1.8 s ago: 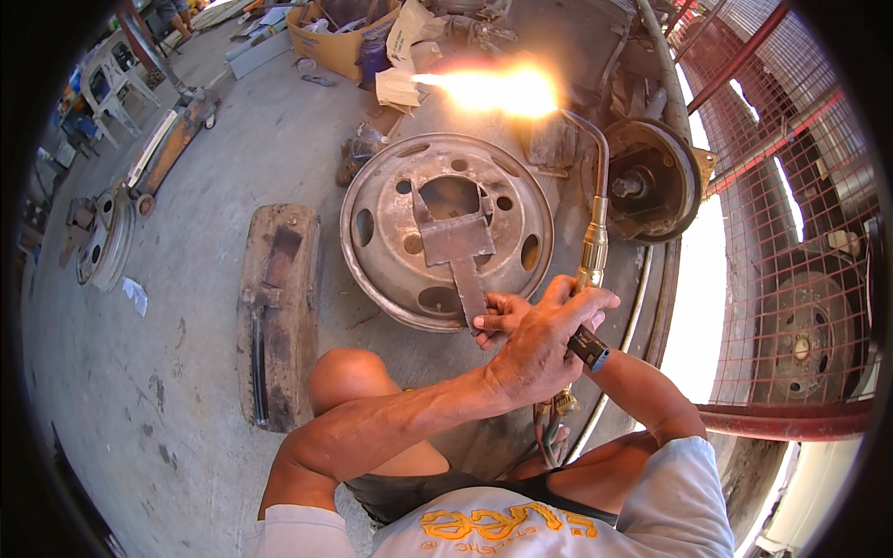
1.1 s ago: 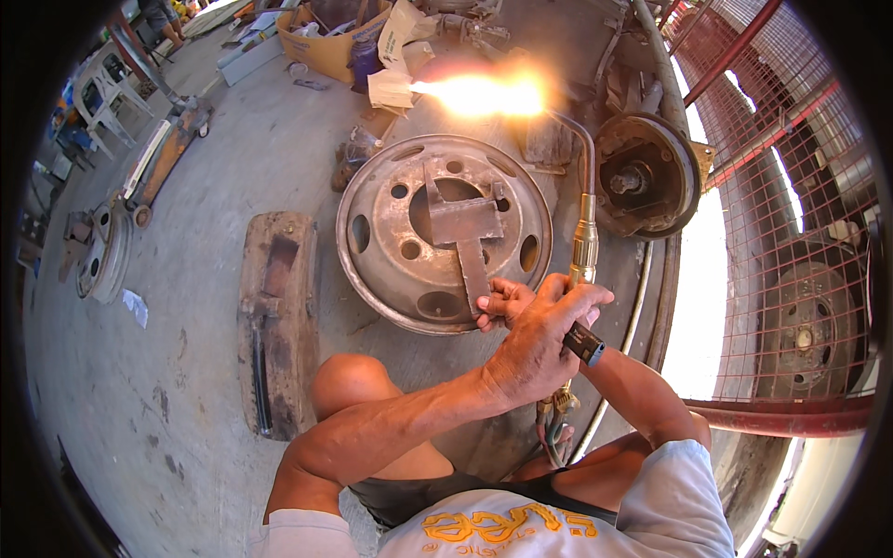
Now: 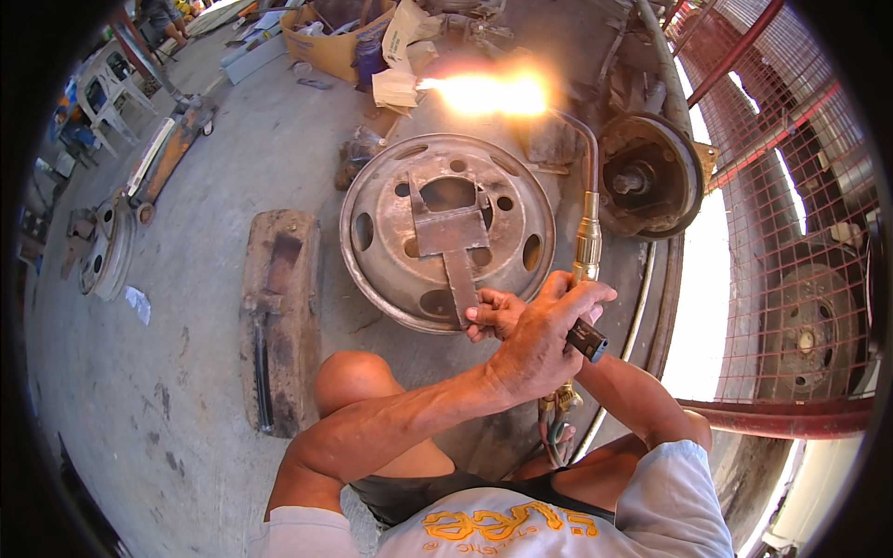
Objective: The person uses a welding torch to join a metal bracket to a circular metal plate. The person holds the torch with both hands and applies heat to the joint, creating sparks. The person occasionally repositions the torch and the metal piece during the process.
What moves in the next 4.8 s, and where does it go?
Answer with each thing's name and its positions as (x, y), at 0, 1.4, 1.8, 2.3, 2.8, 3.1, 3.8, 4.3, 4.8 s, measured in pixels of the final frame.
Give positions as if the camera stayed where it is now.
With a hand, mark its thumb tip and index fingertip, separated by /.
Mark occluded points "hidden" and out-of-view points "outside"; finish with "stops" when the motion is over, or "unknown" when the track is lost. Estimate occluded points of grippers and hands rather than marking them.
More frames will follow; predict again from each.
brass gas torch: (587, 258) (582, 254) (577, 251) (577, 249) (576, 247) (565, 227) (546, 200) (570, 231) (572, 235)
T-shaped metal bracket: (453, 244) (451, 201) (452, 193) stops
black lighter: (586, 339) (583, 338) (578, 336) (577, 334) (577, 332) (579, 299) (548, 206) (554, 223) (560, 226)
left hand: (595, 319)/(607, 290) (591, 319)/(604, 292) (589, 316)/(600, 289) (589, 312)/(600, 285) (587, 310)/(599, 283) (580, 282)/(593, 255) (568, 191)/(563, 183) (577, 209)/(574, 209) (582, 219)/(579, 219)
right hand: (466, 309)/(461, 308) (471, 266)/(489, 247) (475, 255)/(495, 232) (466, 250)/(488, 229) (472, 246)/(496, 230) (566, 249)/(549, 275) (609, 320)/(608, 269) (646, 272)/(632, 283) (632, 276)/(626, 284)

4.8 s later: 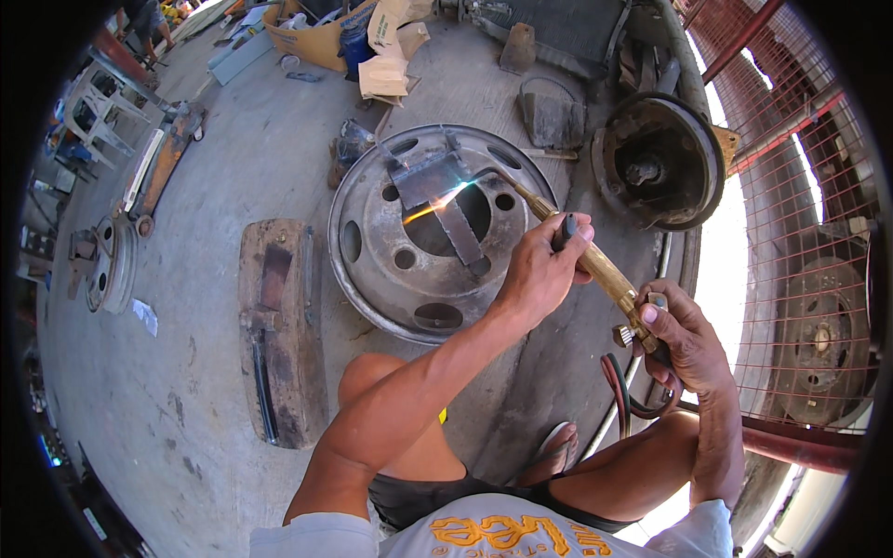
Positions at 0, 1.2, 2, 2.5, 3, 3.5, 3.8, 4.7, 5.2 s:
brass gas torch: (576, 247) (554, 254) stops
black lighter: (564, 233) (540, 229) stops
left hand: (589, 228)/(586, 223) (561, 229)/(556, 226) (555, 233)/(555, 231) stops
right hand: (643, 302)/(636, 304) (597, 309)/(595, 309) (590, 318)/(591, 317) (590, 321)/(595, 310) (600, 315)/(605, 310) unknown

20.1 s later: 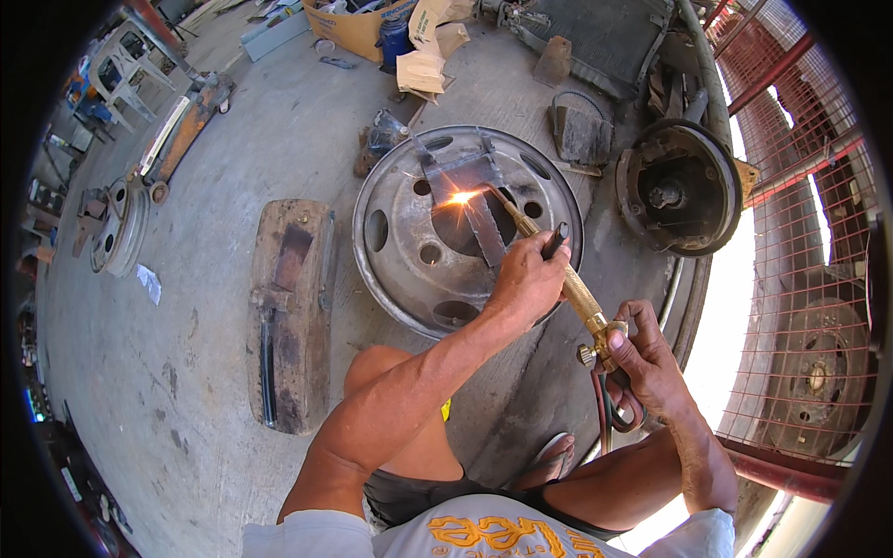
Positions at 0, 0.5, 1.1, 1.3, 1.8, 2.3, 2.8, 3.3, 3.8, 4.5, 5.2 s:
brass gas torch: (564, 268) (563, 267) (562, 268) (562, 268) (562, 268) (562, 269) (562, 268) (561, 269) (575, 261) (659, 291) (625, 279)
black lighter: (555, 241) (554, 241) (553, 241) (553, 241) (553, 242) (553, 241) (553, 241) (551, 242) (565, 248) (595, 413) (532, 491)
left hand: (567, 248)/(567, 247) (567, 248)/(566, 247) (565, 247)/(565, 247) (565, 248)/(565, 248) (566, 248)/(565, 247) (565, 247)/(564, 247) (564, 248)/(564, 247) (564, 248)/(563, 247) (580, 237)/(572, 218) (610, 395)/(628, 367) (529, 481)/(533, 464)
right hand: (612, 328)/(618, 325) (618, 323)/(610, 326) (620, 320)/(607, 326) (619, 322)/(607, 326) (609, 330)/(614, 323) (606, 331)/(617, 324) (609, 328)/(615, 325) (618, 323)/(608, 326) (645, 318)/(636, 313) (665, 361)/(677, 332) (626, 321)/(634, 300)

